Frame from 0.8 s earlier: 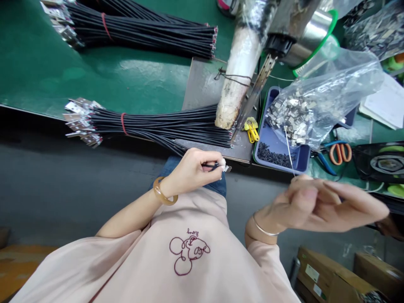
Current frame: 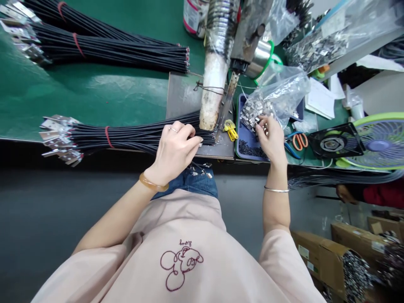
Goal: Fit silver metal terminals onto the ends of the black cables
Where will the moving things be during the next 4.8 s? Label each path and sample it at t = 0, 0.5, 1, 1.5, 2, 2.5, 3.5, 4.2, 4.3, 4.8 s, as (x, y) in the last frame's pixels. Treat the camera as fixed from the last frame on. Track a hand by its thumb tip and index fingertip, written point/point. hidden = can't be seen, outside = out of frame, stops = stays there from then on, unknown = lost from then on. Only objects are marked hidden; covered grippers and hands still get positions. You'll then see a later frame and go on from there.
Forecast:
black cable: hidden (194, 148) (200, 156) (199, 155) (195, 156) (196, 153) (199, 150) stops
silver metal terminal: hidden (270, 138) (261, 140) (218, 148) (220, 146) stops
left hand: (199, 142)/(200, 143) (201, 144)/(202, 148) (210, 155)/(213, 156) (214, 154)/(215, 155) (213, 153)/(213, 156) (211, 150)/(210, 156) (212, 147)/(211, 154) (211, 147)/(213, 152) stops
right hand: (258, 126)/(258, 127) (270, 136)/(272, 141) (257, 141)/(261, 147) (220, 152)/(219, 152) (226, 154)/(222, 151) (223, 153)/(225, 152) (217, 155)/(217, 158) (221, 150)/(220, 153) stops

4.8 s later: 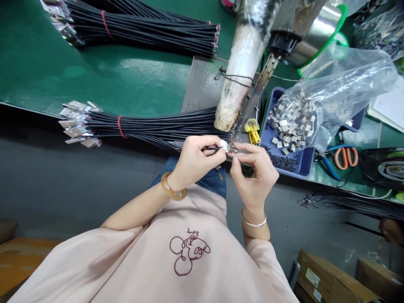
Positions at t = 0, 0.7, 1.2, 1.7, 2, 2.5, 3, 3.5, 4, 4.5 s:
black cable: (210, 149) (208, 155) (207, 153) (210, 157) (204, 159) (206, 158) stops
silver metal terminal: (233, 149) (230, 151) (232, 150) (234, 158) (231, 156) (226, 156) (233, 161) (227, 151) stops
left hand: (224, 151)/(226, 156) (223, 153)/(225, 153) (225, 150)/(226, 149) (225, 159)/(229, 159) (223, 161)/(220, 164) (218, 161)/(218, 165) (228, 161)/(225, 165) (223, 155)/(220, 155) stops
right hand: (234, 157)/(233, 161) (232, 157)/(233, 158) (231, 155)/(230, 159) (240, 153)/(242, 155) (233, 160)/(232, 160) (224, 160)/(225, 165) (272, 149)/(273, 150) (240, 153)/(244, 154) (233, 154)/(235, 154) (232, 155)/(233, 156)

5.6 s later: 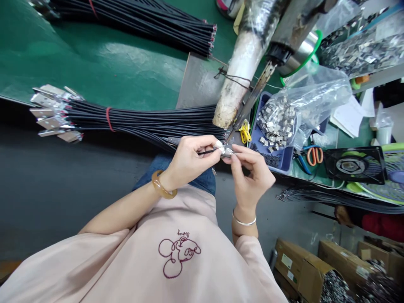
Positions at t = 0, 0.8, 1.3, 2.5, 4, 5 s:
black cable: hidden hidden hidden hidden (200, 138) (204, 151)
silver metal terminal: hidden hidden hidden hidden (267, 145) (226, 150)
left hand: (221, 151)/(221, 155) (222, 147)/(221, 152) (223, 147)/(221, 151) (224, 152)/(222, 155) (203, 133)/(205, 139) (223, 153)/(219, 159)
right hand: (233, 158)/(235, 156) (231, 149)/(230, 151) (231, 147)/(230, 150) (230, 155)/(228, 158) (269, 147)/(270, 151) (227, 155)/(225, 153)

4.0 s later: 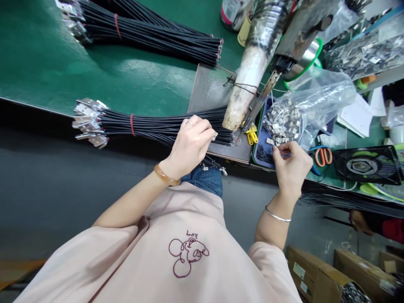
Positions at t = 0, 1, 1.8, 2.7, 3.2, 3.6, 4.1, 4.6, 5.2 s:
black cable: (210, 140) (215, 152) (214, 156) (212, 154) (214, 152) (214, 150) stops
silver metal terminal: (274, 146) (235, 150) (234, 150) (236, 154) (241, 152) (237, 146) (239, 143) (239, 145) (237, 148)
left hand: (214, 135)/(214, 141) (233, 154)/(229, 159) (231, 157)/(228, 162) (230, 156)/(227, 159) (229, 157)/(226, 160) (230, 150)/(227, 157) (232, 145)/(230, 151) (231, 149)/(230, 155) (229, 150)/(231, 155)
right hand: (277, 148)/(277, 152) (236, 155)/(235, 154) (234, 158)/(232, 155) (242, 161)/(244, 160) (244, 160)/(246, 159) (238, 154)/(239, 155) (235, 152)/(236, 153) (234, 155)/(235, 157) (239, 154)/(240, 155)

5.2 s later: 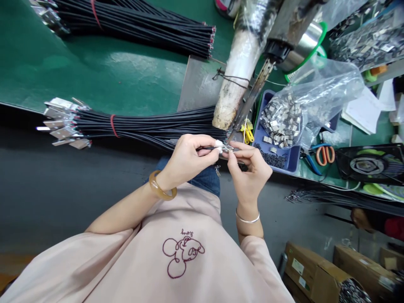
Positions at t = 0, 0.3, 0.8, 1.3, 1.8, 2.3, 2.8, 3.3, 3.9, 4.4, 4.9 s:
black cable: (205, 148) (205, 145) (206, 147) (204, 148) (205, 147) (205, 147) (206, 146) (207, 149) (203, 156) stops
silver metal terminal: (229, 148) (230, 145) (230, 147) (229, 148) (229, 147) (233, 146) (233, 146) (230, 150) (231, 157) (227, 154) (230, 150)
thin silver solder wire: (245, 131) (247, 130) (249, 128) (244, 132) (247, 130) (246, 130) (244, 131) (246, 133) (241, 139) hidden hidden
left hand: (220, 151)/(223, 155) (221, 147)/(224, 153) (222, 150)/(225, 154) (220, 151)/(224, 156) (220, 151)/(224, 151) (221, 148)/(222, 150) (220, 148)/(223, 151) (220, 150)/(224, 153) (218, 159)/(226, 162) (213, 160)/(214, 164) (217, 158)/(218, 159)
right hand: (231, 155)/(232, 156) (232, 152)/(233, 154) (231, 157)/(233, 159) (230, 153)/(233, 157) (229, 154)/(230, 157) (229, 151)/(228, 155) (230, 152)/(229, 155) (230, 156)/(228, 160) (234, 158)/(238, 163) (233, 170)/(230, 170) (270, 154)/(259, 157)

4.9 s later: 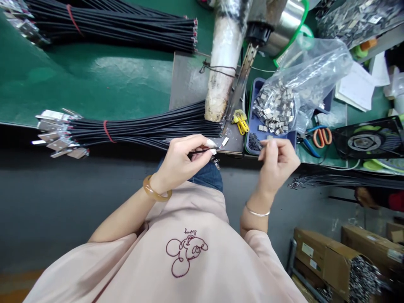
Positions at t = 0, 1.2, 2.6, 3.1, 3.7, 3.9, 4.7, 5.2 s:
black cable: (198, 151) (203, 149) (203, 145) (204, 141) (205, 148) (199, 158) hidden hidden
silver metal terminal: (225, 141) (221, 142) (223, 141) (223, 138) (222, 144) (221, 164) hidden hidden
thin silver solder wire: hidden (231, 130) (231, 128) (229, 127) (230, 131) (277, 136) hidden hidden
left hand: (213, 151)/(214, 152) (215, 151)/(213, 152) (217, 144)/(217, 149) (218, 141)/(218, 145) (218, 150)/(218, 154) (219, 156)/(219, 158) (203, 138)/(208, 139) (217, 147)/(219, 149)
right hand: (265, 141)/(255, 146) (228, 142)/(224, 149) (227, 145)/(228, 148) (227, 141)/(227, 144) (234, 146)/(234, 146) (291, 152)/(294, 149) (261, 135)/(261, 139) (259, 135)/(261, 138)

